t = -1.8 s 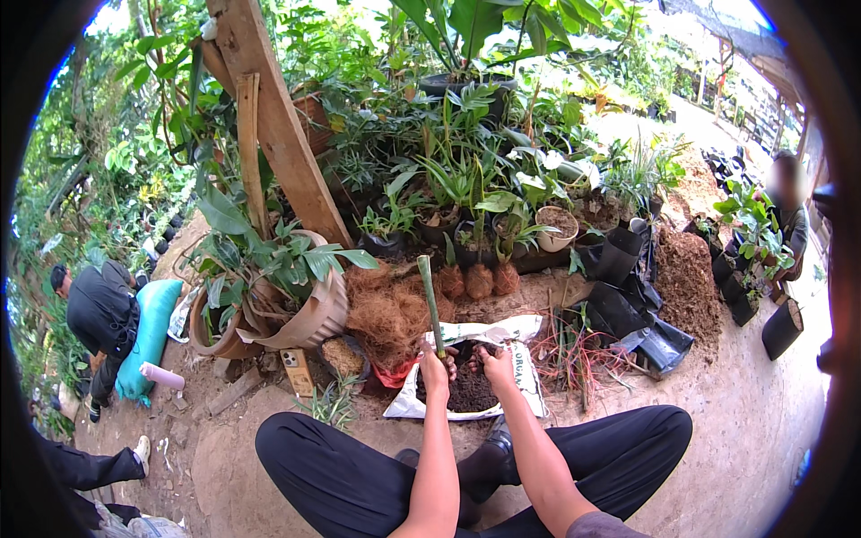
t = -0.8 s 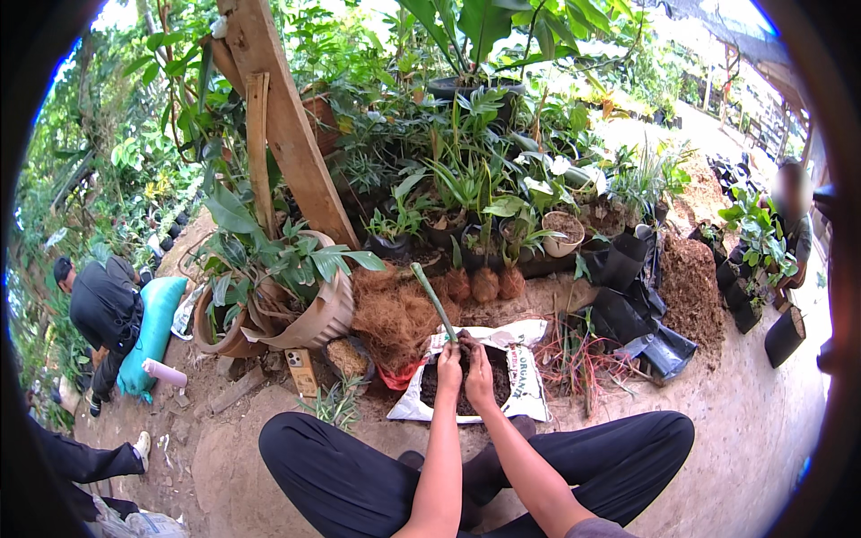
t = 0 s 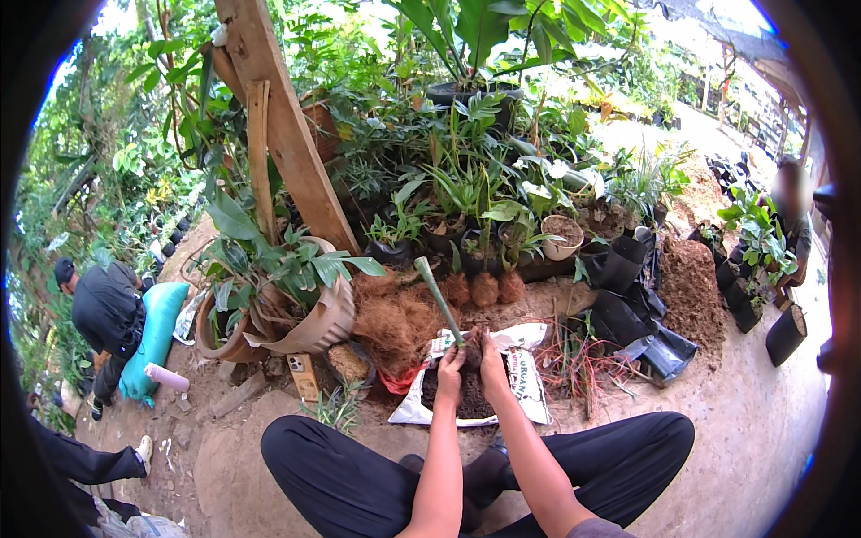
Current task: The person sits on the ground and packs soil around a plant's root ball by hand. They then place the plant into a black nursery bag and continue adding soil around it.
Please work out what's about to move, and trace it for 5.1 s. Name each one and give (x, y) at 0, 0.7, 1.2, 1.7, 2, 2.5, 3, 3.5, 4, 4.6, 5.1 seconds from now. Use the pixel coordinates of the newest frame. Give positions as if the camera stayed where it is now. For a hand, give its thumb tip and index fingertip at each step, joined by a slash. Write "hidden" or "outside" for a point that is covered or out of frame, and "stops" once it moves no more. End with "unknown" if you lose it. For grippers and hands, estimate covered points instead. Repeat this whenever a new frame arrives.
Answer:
green plant cutting with soil root ball: (447, 312) (514, 315) (512, 310) (505, 307) (505, 305) (475, 302) (467, 306) (501, 300) (485, 295) (435, 302) (403, 322)
left hand: (464, 347)/(470, 333) (491, 342)/(457, 329) (478, 337)/(470, 327) (472, 333)/(470, 326) (468, 332)/(470, 325) (432, 334)/(455, 329) (414, 348)/(437, 339) (445, 337)/(464, 338) (452, 328)/(470, 323) (465, 330)/(475, 332) (426, 327)/(437, 355)
right hand: (486, 332)/(475, 331) (493, 334)/(489, 336) (489, 332)/(486, 341) (483, 332)/(483, 345) (490, 328)/(482, 348) (466, 339)/(461, 336) (456, 347)/(454, 342) (485, 328)/(482, 341) (483, 326)/(470, 333) (466, 338)/(476, 318) (475, 334)/(471, 332)

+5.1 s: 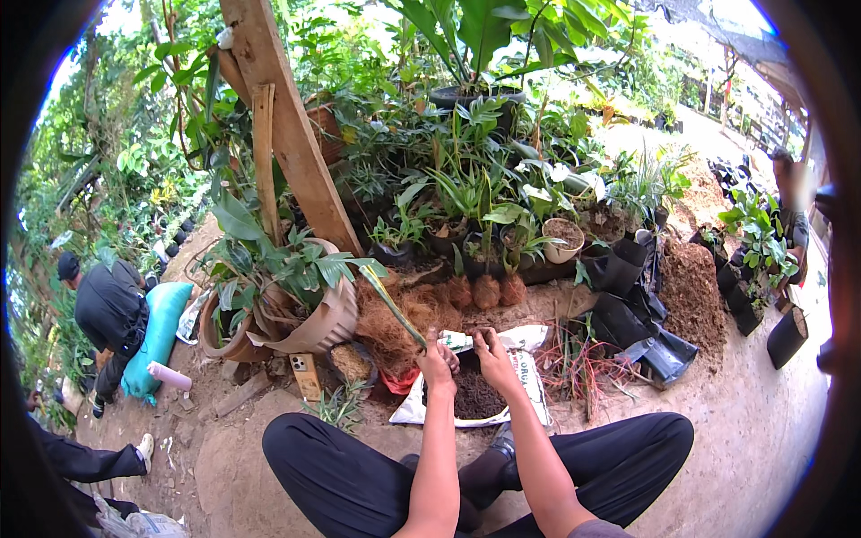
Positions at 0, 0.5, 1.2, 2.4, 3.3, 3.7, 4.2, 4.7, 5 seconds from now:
green plant cutting with soil root ball: (405, 323) (410, 327) (390, 326) (391, 345) (409, 342) (422, 342) (427, 338) (456, 312) (446, 314)
left hand: (427, 328)/(438, 355) (404, 335)/(439, 345) (403, 338)/(425, 353) (406, 360)/(419, 382) (426, 359)/(439, 374) (444, 360)/(452, 370) (449, 359)/(458, 370) (466, 335)/(465, 353) (460, 339)/(462, 355)
right hand: (475, 335)/(472, 332) (493, 357)/(494, 359) (477, 404)/(480, 387) (471, 383)/(485, 367) (483, 367)/(483, 364) (499, 350)/(488, 349) (485, 350)/(478, 347) stops

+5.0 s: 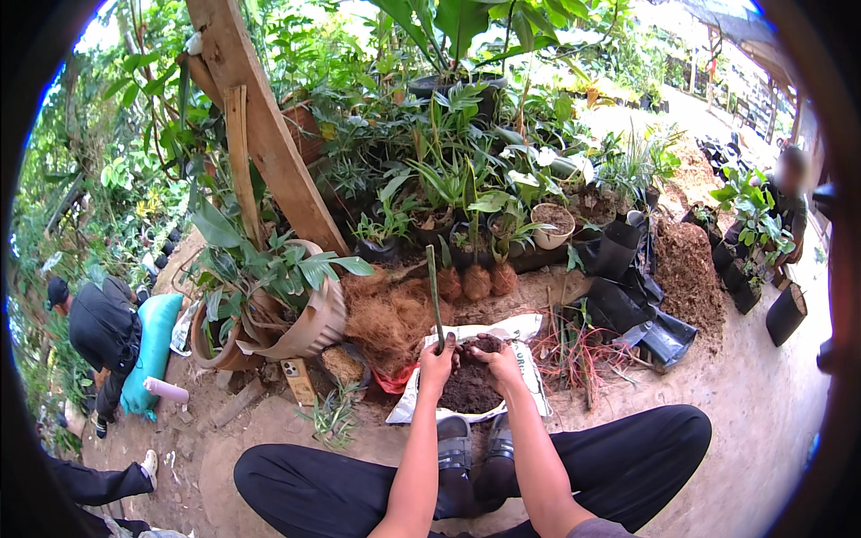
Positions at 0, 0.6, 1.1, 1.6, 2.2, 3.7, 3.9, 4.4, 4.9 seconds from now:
left hand: (452, 334)/(455, 350) (461, 339)/(464, 354) (463, 339)/(465, 361) (464, 342)/(464, 355) (468, 345)/(467, 356) (450, 341)/(463, 340) (459, 340)/(463, 337) (437, 337)/(455, 351) (423, 341)/(450, 355)
right hand: (478, 344)/(474, 340) (478, 347)/(480, 339) (477, 349)/(477, 341) (484, 343)/(482, 340) (486, 342)/(482, 339) (496, 334)/(485, 334) (505, 330)/(487, 329) (498, 332)/(479, 332) (497, 332)/(478, 333)

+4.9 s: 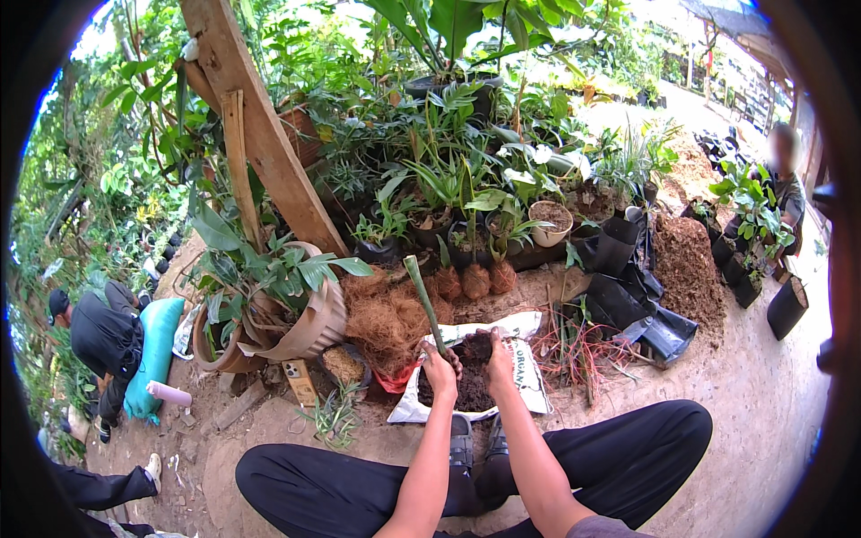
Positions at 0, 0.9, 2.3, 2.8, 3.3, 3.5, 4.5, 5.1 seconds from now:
green plant cutting with soil root ball: (432, 317) (442, 308) (494, 300) (501, 304) (503, 308) (482, 302) (476, 300) (467, 295)
left hand: (422, 340)/(450, 353) (465, 339)/(461, 333) (471, 342)/(452, 324) (479, 342)/(452, 326) (468, 331)/(460, 328) (435, 331)/(451, 330) (406, 351)/(437, 337) (415, 332)/(452, 329)
right hand: (496, 330)/(477, 331) (509, 330)/(486, 323) (475, 328)/(465, 334) (478, 325)/(470, 340) (475, 329)/(467, 343) (466, 332)/(452, 341) (450, 339)/(451, 346) (455, 331)/(453, 333)

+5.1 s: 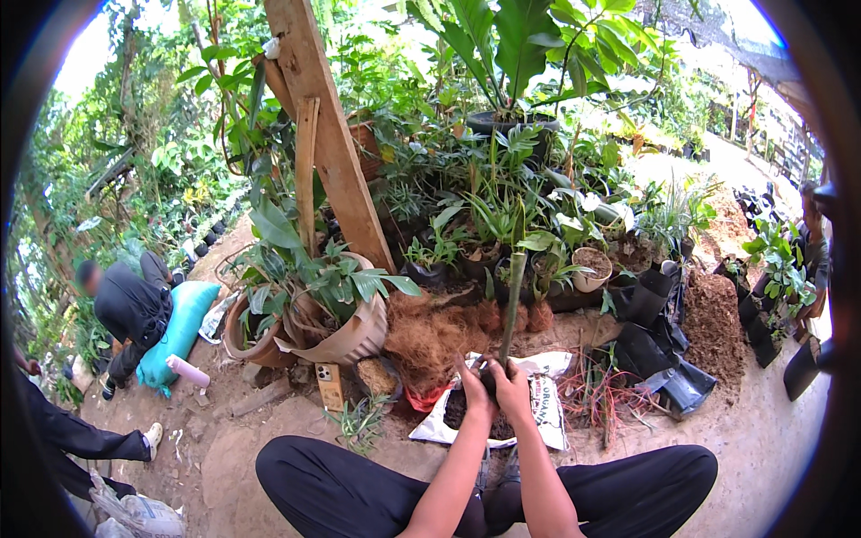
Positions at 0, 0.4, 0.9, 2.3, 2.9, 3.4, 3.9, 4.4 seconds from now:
green plant cutting with soil root ball: (509, 327) (491, 330) (511, 333) (513, 329) (494, 335) (437, 341) stops
left hand: (454, 355)/(489, 357) (451, 357)/(490, 360) (452, 364)/(479, 363) (442, 367)/(473, 360) (495, 357)/(490, 356) (457, 359)/(458, 374) stops
right hand: (493, 359)/(490, 360) (478, 372)/(477, 365) (488, 366)/(487, 371) (488, 363)/(487, 369) (511, 357)/(494, 359) (489, 391)/(501, 384) (494, 423)/(500, 411) (504, 409)/(506, 402)

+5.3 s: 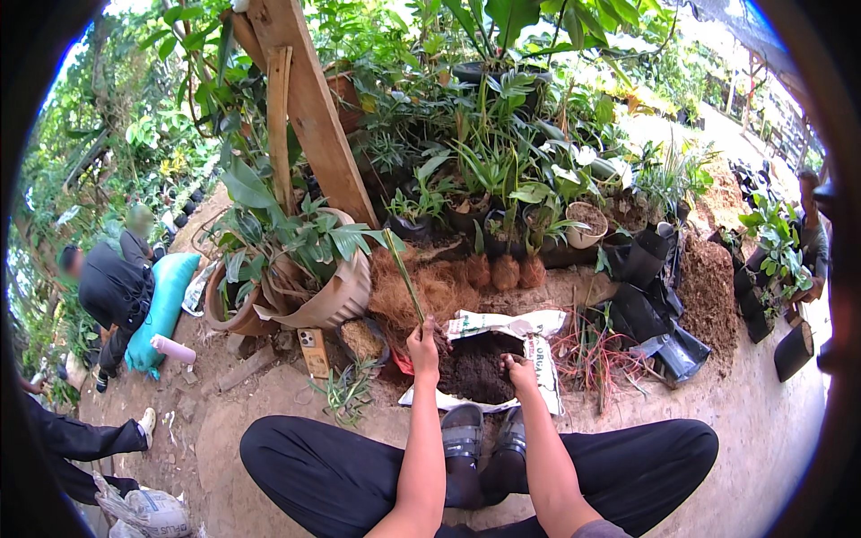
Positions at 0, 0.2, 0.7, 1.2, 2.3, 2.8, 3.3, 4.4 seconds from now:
green plant cutting with soil root ball: (413, 297) (413, 295) (412, 295) (413, 294) (422, 293) (440, 295) (479, 307) (476, 303)
left hand: (427, 315)/(438, 329) (427, 315)/(436, 331) (431, 315)/(440, 331) (431, 317)/(439, 333) (440, 317)/(448, 327) (463, 324)/(460, 332) (492, 347)/(482, 352) (487, 335)/(483, 339)
right hand: (505, 354)/(500, 356) (500, 361)/(498, 365) (474, 385)/(482, 372) (493, 376)/(496, 361) (496, 355)/(495, 354) (505, 338)/(503, 337) (502, 334)/(500, 327) (500, 338)/(495, 337)

